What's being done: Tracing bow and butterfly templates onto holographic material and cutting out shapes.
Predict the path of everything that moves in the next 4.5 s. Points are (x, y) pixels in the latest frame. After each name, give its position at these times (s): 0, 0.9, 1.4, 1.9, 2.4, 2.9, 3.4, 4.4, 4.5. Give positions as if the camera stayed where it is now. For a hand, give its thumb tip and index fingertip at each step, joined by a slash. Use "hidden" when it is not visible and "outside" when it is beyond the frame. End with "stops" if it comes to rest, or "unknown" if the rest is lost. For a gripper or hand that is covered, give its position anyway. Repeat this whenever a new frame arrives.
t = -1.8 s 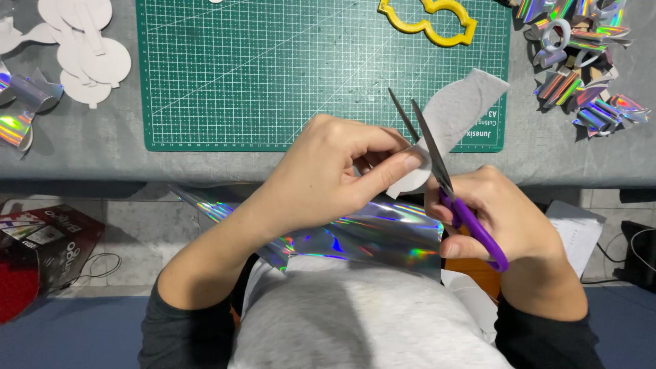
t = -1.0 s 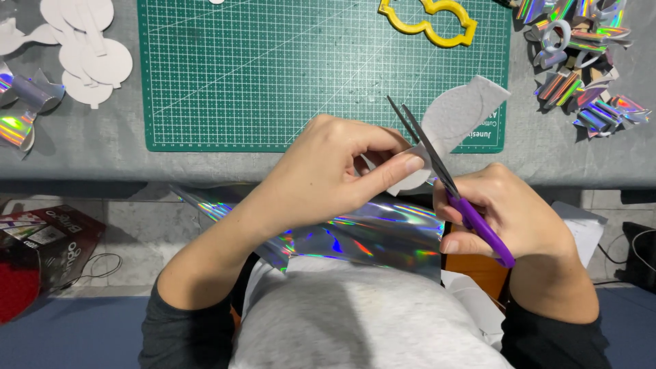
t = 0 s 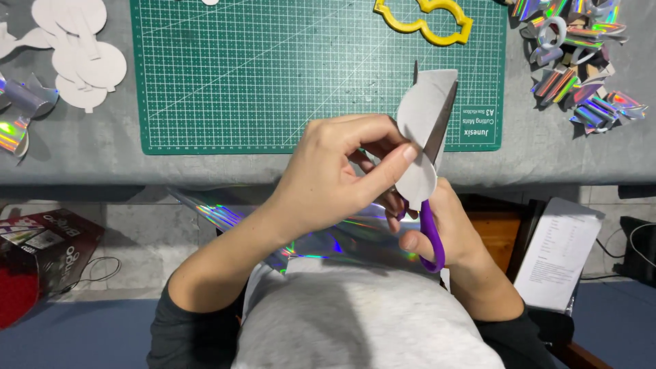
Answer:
purple-handled scissors: (425, 179) (431, 167) (433, 166) (426, 168) (419, 172) (420, 171) (426, 168) (435, 169) (436, 169)
white bow-shaped cutout: (422, 136) (427, 145) (428, 147) (420, 150) (426, 156) (429, 158) (431, 157) (423, 162) (422, 162)
left hand: (411, 151)/(406, 154) (415, 140)/(408, 142) (417, 143)/(409, 145) (413, 137)/(393, 150) (418, 143)/(397, 158) (415, 141)/(398, 163) (420, 142)/(396, 155) (418, 148)/(408, 159) (417, 150)/(401, 160)
right hand: (411, 243)/(387, 203) (413, 246)/(391, 191) (412, 244)/(393, 193) (413, 245)/(385, 153) (409, 248)/(377, 173) (413, 244)/(377, 180) (425, 243)/(387, 165) (442, 237)/(393, 202) (443, 242)/(402, 213)

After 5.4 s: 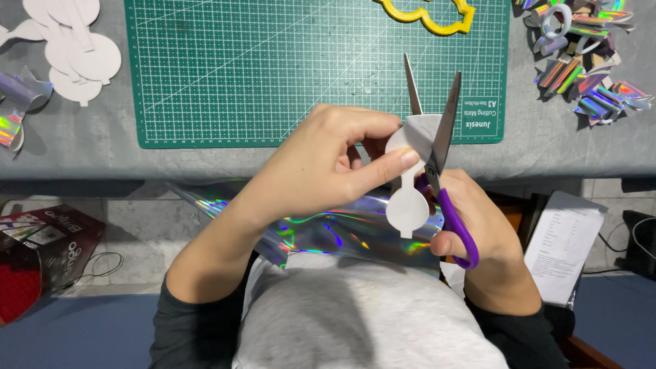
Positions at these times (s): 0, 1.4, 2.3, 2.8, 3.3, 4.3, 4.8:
purple-handled scissors: (435, 176) (450, 177) (451, 179) (453, 181) (444, 173) (484, 139) (356, 143)
white bow-shaped cutout: (409, 174) (410, 169) (401, 180) (398, 185) (401, 176) (338, 173) (210, 216)
thin white offcut strip: hidden hidden hidden hidden hidden (338, 157) (308, 171)
left hand: (412, 160)/(387, 163) (416, 149)/(405, 152) (417, 154)/(413, 151) (413, 158)/(409, 153) (410, 138)/(411, 135) (321, 138)/(325, 127) (177, 214)/(165, 198)
right hand: (445, 249)/(411, 200) (449, 247)/(450, 222) (450, 248)/(457, 213) (446, 250)/(467, 214) (429, 240)/(449, 212) (430, 178)/(445, 172) (365, 155)/(370, 142)

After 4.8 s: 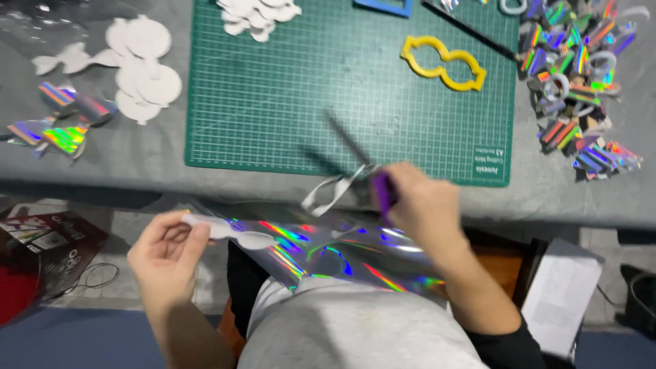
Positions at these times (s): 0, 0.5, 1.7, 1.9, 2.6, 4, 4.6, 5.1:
purple-handled scissors: (371, 172) (390, 189) (467, 147) stops
white bow-shaped cutout: (232, 232) (196, 85) (73, 52) (73, 52) (73, 52) (73, 52) hidden hidden
large holographic sheet with white backing: (333, 251) (333, 251) (300, 240) (290, 232) (313, 193) (292, 198) (221, 135) (227, 129)
left hand: (204, 227)/(195, 212) (172, 88)/(167, 82) (236, 252)/(252, 222) (239, 235)/(244, 221) (183, 175)/(179, 164) (174, 172)/(140, 181) (128, 23)/(95, 25) (130, 29)/(105, 20)
right hand: (376, 185)/(381, 174) (368, 218)/(374, 196) (389, 290)/(369, 256) (385, 297)/(362, 258) (446, 157)/(447, 151) (471, 168)/(475, 156) (410, 74)/(415, 60) (406, 78)/(414, 67)

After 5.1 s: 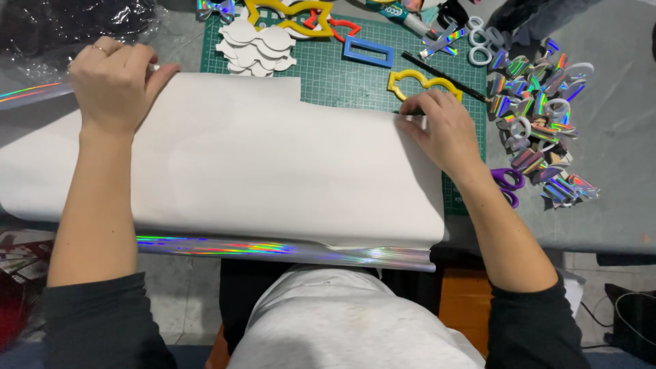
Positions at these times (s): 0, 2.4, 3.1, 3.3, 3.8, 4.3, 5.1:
large holographic sheet with white backing: (241, 164) (219, 159) stops
left hand: (164, 79)/(144, 72) (385, 195)/(378, 182) (366, 190)/(362, 183) (363, 188)/(362, 183) (362, 184)/(360, 172) (351, 143)/(341, 88) (356, 144)/(345, 100)

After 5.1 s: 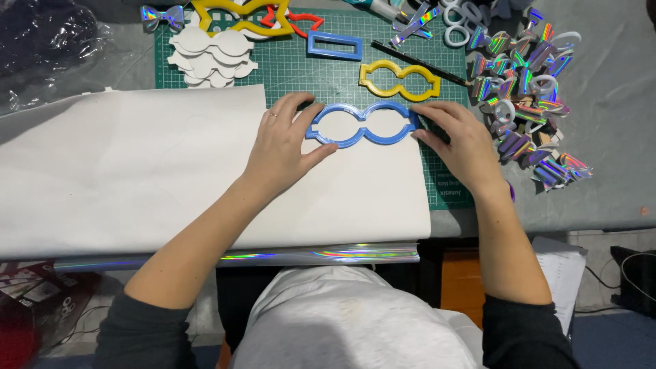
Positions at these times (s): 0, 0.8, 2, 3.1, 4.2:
left hand: (334, 151)/(318, 108) (338, 152)/(323, 112) (338, 154)/(324, 112) (337, 148)/(325, 107) (342, 149)/(342, 106)

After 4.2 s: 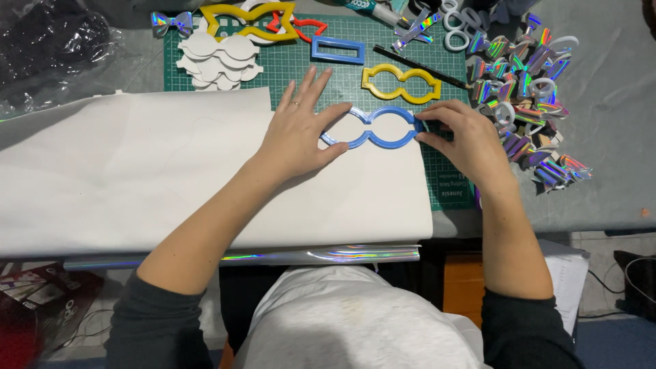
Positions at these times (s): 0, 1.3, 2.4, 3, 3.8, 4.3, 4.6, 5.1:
black pencil: (420, 67) (425, 48) (384, 113) (379, 109) (402, 79) (410, 68) stops
right hand: (419, 138)/(421, 117) (433, 67)/(443, 57) (339, 118)/(357, 112) (333, 122)/(350, 115) (362, 121)/(378, 113) (369, 112)/(384, 100) (371, 107)/(386, 99) (376, 105)/(390, 98)

